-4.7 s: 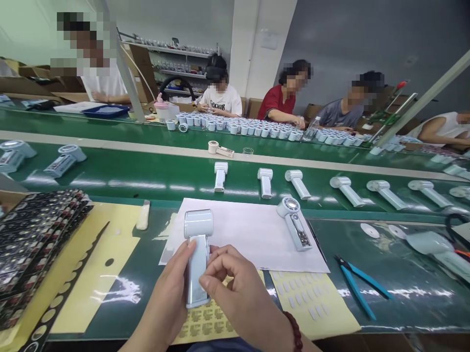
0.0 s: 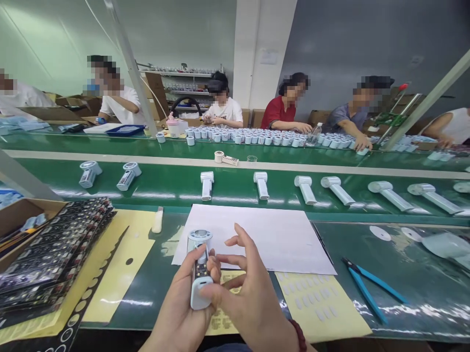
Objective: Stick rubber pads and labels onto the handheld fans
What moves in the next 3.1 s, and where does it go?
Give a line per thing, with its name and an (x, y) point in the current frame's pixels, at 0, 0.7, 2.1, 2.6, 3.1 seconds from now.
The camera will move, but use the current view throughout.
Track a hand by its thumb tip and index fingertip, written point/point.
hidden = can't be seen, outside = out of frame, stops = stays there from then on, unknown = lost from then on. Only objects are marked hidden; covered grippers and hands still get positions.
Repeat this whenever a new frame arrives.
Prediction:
light blue handheld fan: (198, 269) (211, 280) (220, 242) (198, 183) hidden
right hand: (205, 284)/(232, 229) (251, 301)/(246, 309) (232, 249)/(232, 255) (298, 209)/(298, 200) (297, 206)/(298, 200)

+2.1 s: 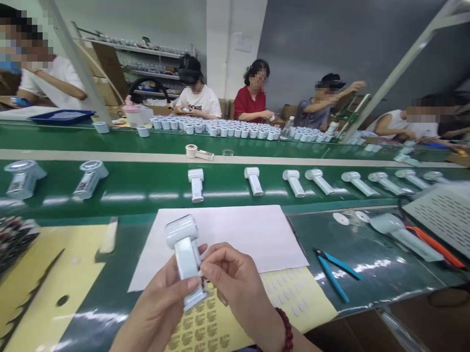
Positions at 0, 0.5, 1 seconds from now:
light blue handheld fan: (187, 260) (162, 185) hidden
left hand: (203, 268)/(202, 246) (166, 190)/(163, 189) unknown
right hand: (200, 269)/(202, 274) (273, 205)/(273, 195) (272, 201)/(273, 195)

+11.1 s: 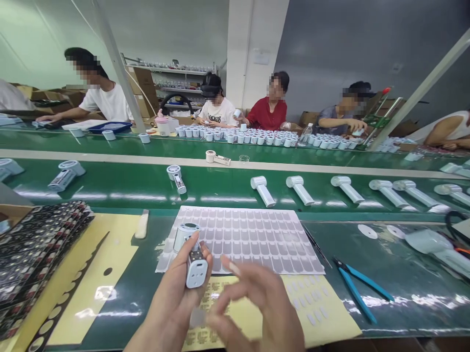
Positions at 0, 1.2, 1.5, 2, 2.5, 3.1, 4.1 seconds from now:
light blue handheld fan: (192, 254) (197, 259) (202, 265) (202, 266) (201, 281) (203, 279) (213, 254)
grey rubber pad: (197, 317) (200, 282) (202, 293) (201, 290) hidden hidden hidden
left hand: (201, 238)/(199, 240) (205, 244)/(206, 246) (206, 256)/(209, 249) (202, 249)/(209, 250) (220, 288)/(215, 275) (223, 290)/(217, 273) (206, 238)/(214, 236)
right hand: (214, 309)/(222, 266) (207, 286)/(221, 241) (194, 293)/(233, 225) (196, 318)/(224, 237) (240, 324)/(240, 331) (240, 323)/(236, 331) (216, 278)/(220, 283)

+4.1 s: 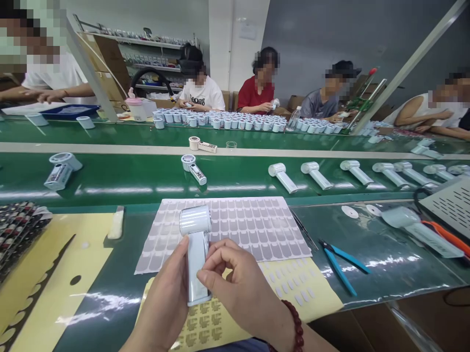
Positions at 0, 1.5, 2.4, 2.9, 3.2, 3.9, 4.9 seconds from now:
light blue handheld fan: (197, 252) hidden (224, 167) stops
light blue handheld fan: (194, 169) (194, 169) (204, 198) (195, 250) (186, 259) (185, 267) (192, 263)
grey rubber pad: hidden hidden hidden (201, 286) (190, 288) (185, 302) hidden
right hand: (201, 278)/(205, 283) (289, 209)/(281, 201) (292, 208)/(286, 196) (206, 285)/(218, 242) (195, 289)/(208, 247) (195, 284)/(226, 229) (209, 280)/(212, 286)

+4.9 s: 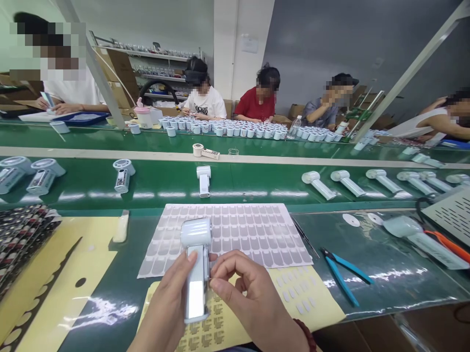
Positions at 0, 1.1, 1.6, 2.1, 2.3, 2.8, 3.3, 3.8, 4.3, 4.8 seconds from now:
light blue handheld fan: (196, 266) (226, 213) (192, 167) (192, 173) stops
light blue handheld fan: (123, 175) (123, 175) (123, 175) (146, 165) (155, 161) (186, 241) (173, 266) (171, 266) (172, 277) (179, 276)
grey rubber pad: hidden hidden hidden hidden hidden (230, 268) (179, 292) (180, 291) hidden hidden
left hand: (199, 250)/(201, 246) (222, 235)/(215, 215) (184, 168)/(183, 169) (154, 168)/(149, 168) (164, 173)/(165, 176) (190, 233)/(194, 228) (187, 243)/(185, 246) (187, 246)/(182, 251) (189, 273)/(189, 266) (202, 271)/(196, 267)
right hand: (212, 284)/(214, 290) (247, 228)/(245, 237) (296, 229)/(291, 216) (292, 228)/(291, 215) (295, 227)/(291, 216) (241, 252)/(247, 231) (187, 292)/(196, 255) (182, 295)/(195, 251) (220, 284)/(219, 291) (221, 288)/(221, 297)

